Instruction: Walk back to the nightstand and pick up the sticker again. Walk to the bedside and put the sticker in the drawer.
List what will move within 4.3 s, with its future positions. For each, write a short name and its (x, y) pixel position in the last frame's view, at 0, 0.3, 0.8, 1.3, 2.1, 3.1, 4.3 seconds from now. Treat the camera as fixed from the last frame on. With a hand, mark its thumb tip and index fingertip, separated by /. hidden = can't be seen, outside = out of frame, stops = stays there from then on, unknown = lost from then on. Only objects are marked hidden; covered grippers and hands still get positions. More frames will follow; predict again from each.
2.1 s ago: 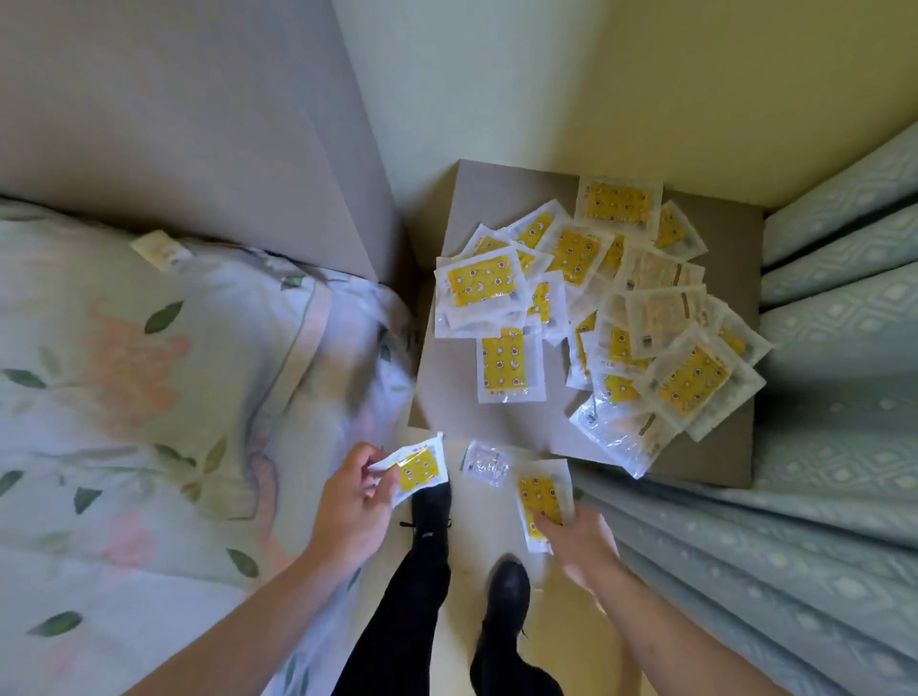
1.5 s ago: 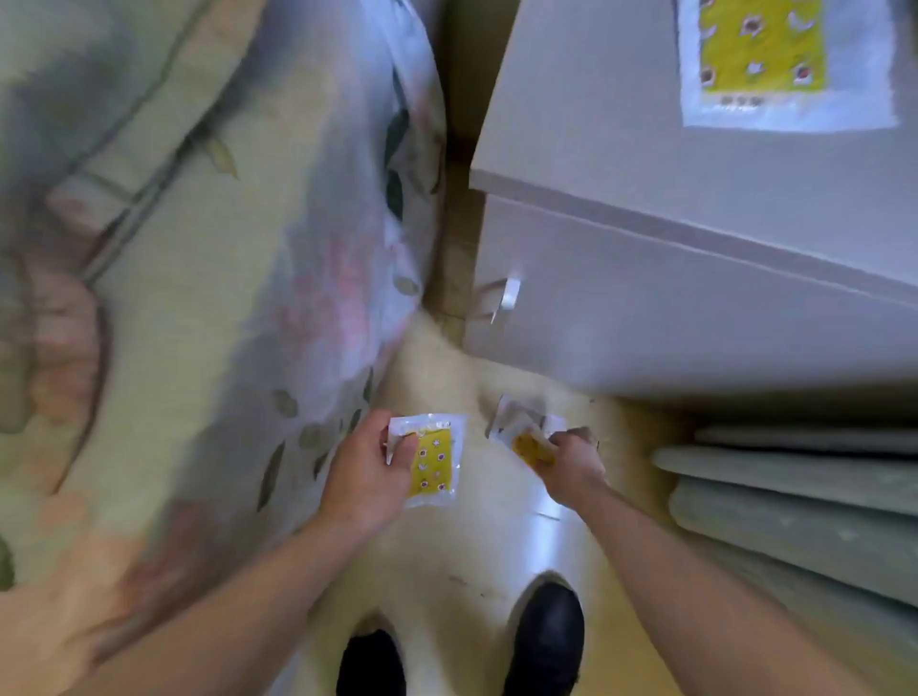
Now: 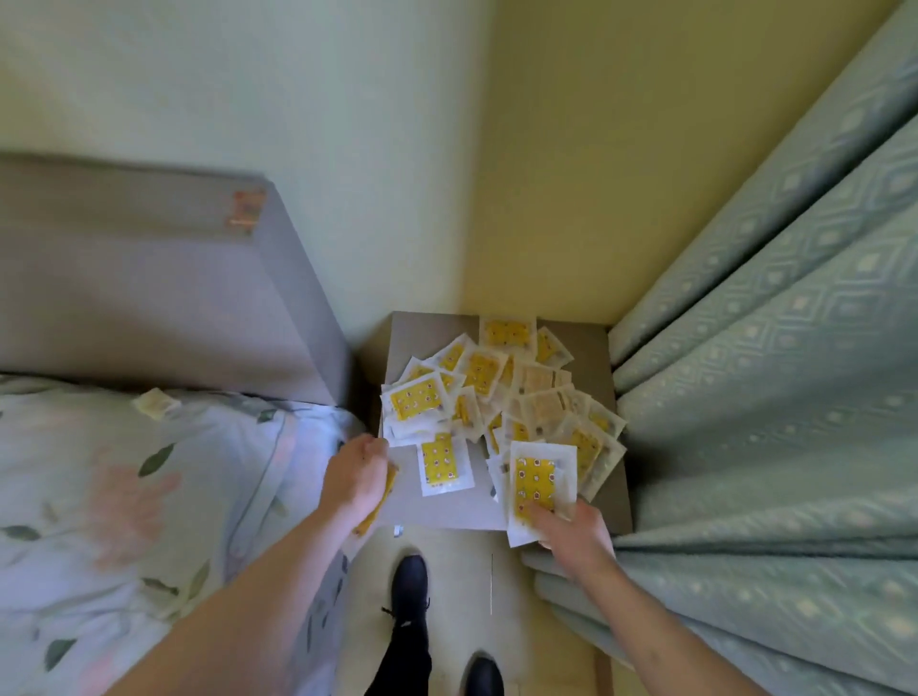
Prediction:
bunch of yellow sticker packets: (373, 502) (398, 441) (416, 417) (358, 440) (334, 455) outside hidden
bunch of yellow sticker packets: (541, 491) (524, 462) (499, 402) (431, 371) (463, 388) outside hidden
left hand: (373, 442)/(387, 462) (411, 396)/(410, 399) (426, 382)/(422, 383) (375, 399)/(370, 404) (342, 421)/(332, 429) outside unknown
right hand: (528, 505)/(531, 508) (516, 475)/(516, 468) (496, 416)/(495, 411) (431, 377)/(450, 377) (464, 402)/(471, 402) outside unknown

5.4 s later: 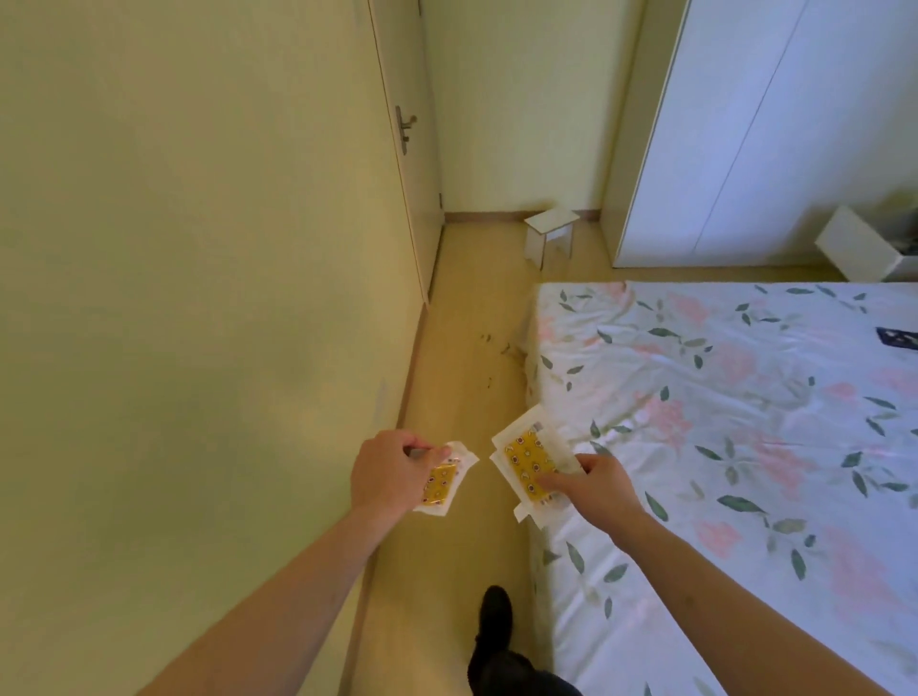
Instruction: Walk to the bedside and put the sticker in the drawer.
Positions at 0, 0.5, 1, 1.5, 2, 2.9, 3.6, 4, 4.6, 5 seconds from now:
bunch of yellow sticker packets: (442, 481) (446, 299) (482, 205) (517, 158) (535, 135) (704, 103) (831, 123) (896, 146) (912, 203) (904, 227)
bunch of yellow sticker packets: (534, 464) (520, 274) (536, 185) (562, 133) (575, 107) (742, 83) (883, 87) outside outside outside
left hand: (447, 446)/(437, 459) (451, 260)/(445, 266) (491, 170)/(486, 174) (526, 125)/(521, 128) (546, 105)/(542, 108) (719, 75)/(714, 76) (862, 92)/(853, 95) outside/(917, 119) outside outside/(909, 206)
right hand: (539, 476)/(544, 473) (524, 286)/(527, 287) (538, 200)/(542, 203) (561, 141)/(566, 150) (575, 115)/(578, 119) (734, 99)/(737, 104) (876, 104)/(877, 112) outside outside outside

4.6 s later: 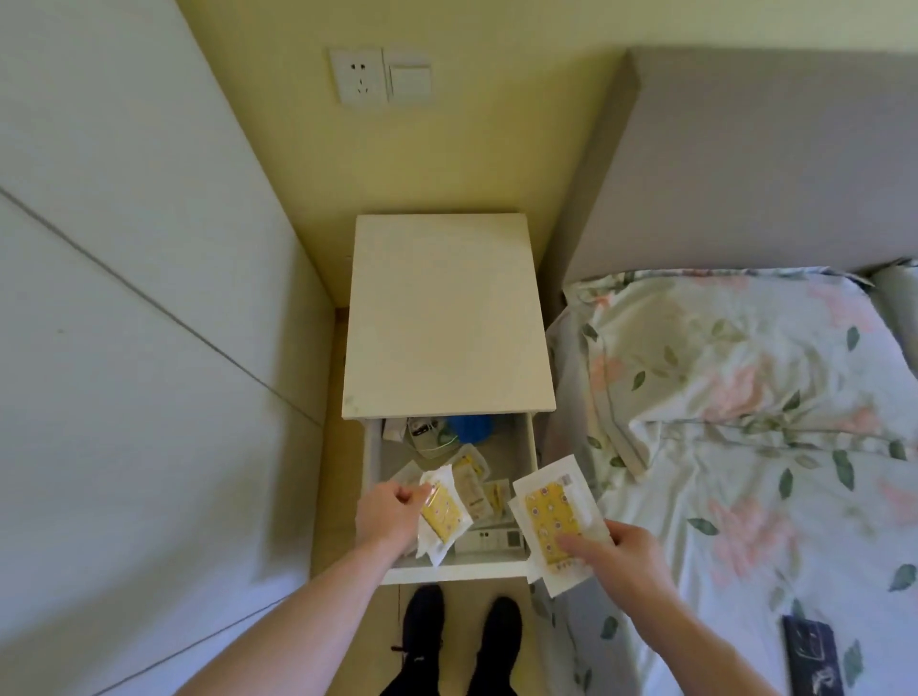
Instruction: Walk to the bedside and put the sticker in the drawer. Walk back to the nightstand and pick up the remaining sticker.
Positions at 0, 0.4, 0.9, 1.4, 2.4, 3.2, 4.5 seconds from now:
bunch of yellow sticker packets: (442, 512) (441, 483) (441, 512) (434, 497) (434, 497) hidden hidden
bunch of yellow sticker packets: (556, 522) (524, 483) (527, 500) (520, 494) (472, 481) (447, 480) hidden
left hand: (428, 486)/(423, 508) (434, 475)/(426, 497) (433, 503)/(431, 495) (419, 514)/(407, 504) (376, 517)/(381, 512) (397, 516)/(400, 507) unknown
right hand: (559, 542)/(564, 539) (528, 502)/(535, 502) (533, 513)/(540, 509) (523, 509)/(530, 513) (480, 495)/(478, 496) (495, 531)/(502, 502) unknown

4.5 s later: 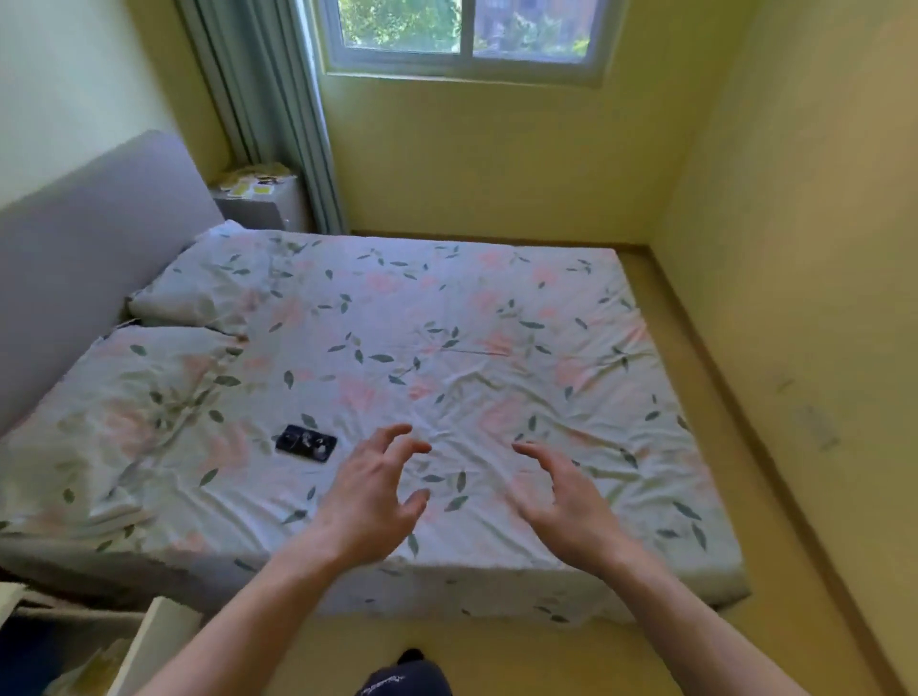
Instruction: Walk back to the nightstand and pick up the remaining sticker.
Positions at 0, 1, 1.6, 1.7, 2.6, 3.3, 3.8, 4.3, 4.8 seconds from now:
left hand: (436, 485)/(437, 440) (901, 341)/(892, 316) (837, 275)/(821, 254) (810, 252)/(794, 231) (732, 122)/(719, 104) (640, 87)/(628, 75) (595, 76)/(583, 67) (526, 83)/(514, 76) (446, 71)/(434, 64)
right hand: (523, 494)/(515, 441) outside (916, 244)/(897, 218) (892, 220)/(876, 195) (758, 111)/(747, 95) (659, 80)/(649, 68) (598, 68)/(587, 58) (528, 64)/(515, 56) (453, 64)/(440, 57)

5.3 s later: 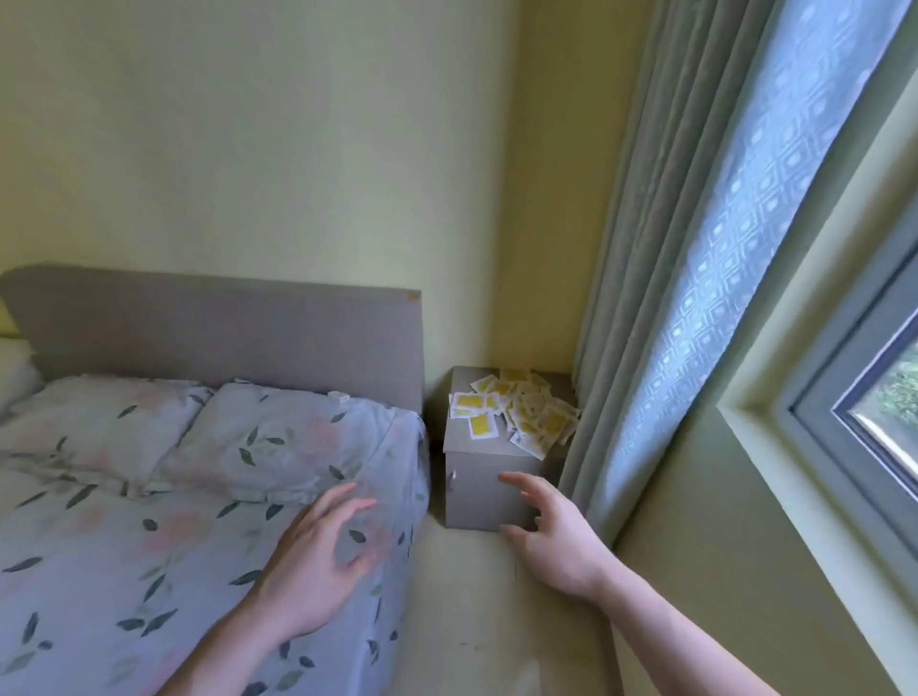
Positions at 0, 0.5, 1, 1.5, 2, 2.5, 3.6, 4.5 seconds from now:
bunch of yellow sticker packets: (554, 423) (554, 423) (554, 423) (554, 423) (554, 418) (555, 419) (498, 413) (533, 403)
left hand: (375, 555)/(378, 510) (437, 394)/(441, 374) (477, 367)/(478, 360) (469, 391)/(471, 385) (469, 404)/(472, 385) (474, 403)/(467, 393) (454, 404)/(452, 399) (467, 402)/(457, 393)
right hand: (511, 536)/(501, 479) (529, 402)/(526, 377) (546, 380)/(547, 370) (535, 390)/(549, 391) (531, 404)/(565, 419) (546, 415)/(550, 415) (498, 412)/(499, 410) (527, 399)/(527, 402)

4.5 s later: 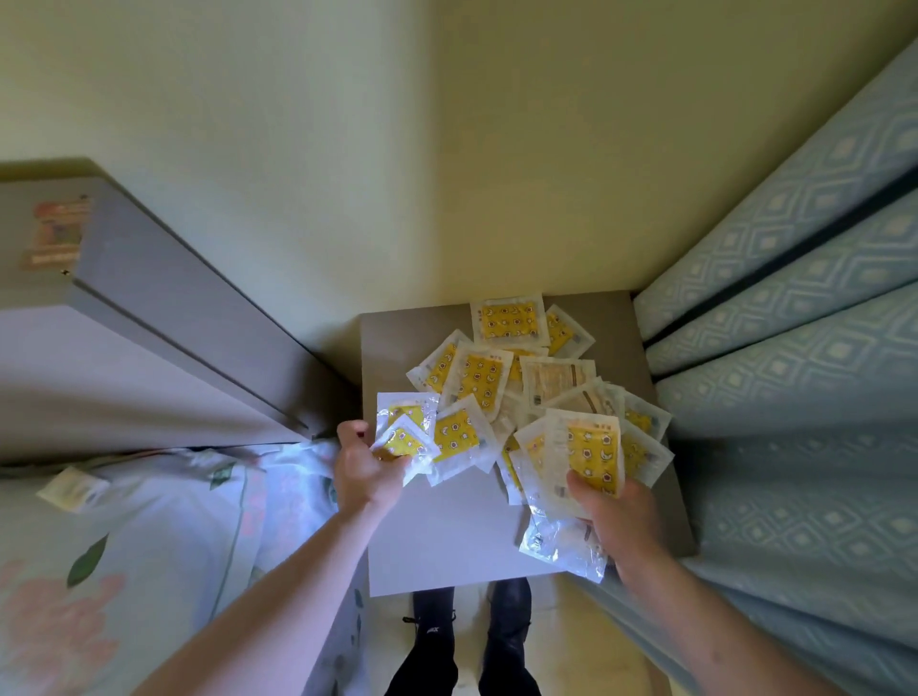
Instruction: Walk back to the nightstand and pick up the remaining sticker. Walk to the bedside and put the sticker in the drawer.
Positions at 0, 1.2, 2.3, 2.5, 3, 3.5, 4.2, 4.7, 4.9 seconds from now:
bunch of yellow sticker packets: (407, 436) (433, 595) hidden hidden hidden hidden hidden hidden hidden
bunch of yellow sticker packets: (577, 458) (655, 588) hidden hidden hidden hidden hidden hidden hidden
left hand: (408, 458)/(377, 435) (434, 640)/(401, 646) unknown
right hand: (566, 475)/(568, 481) (673, 643)/(689, 666) unknown

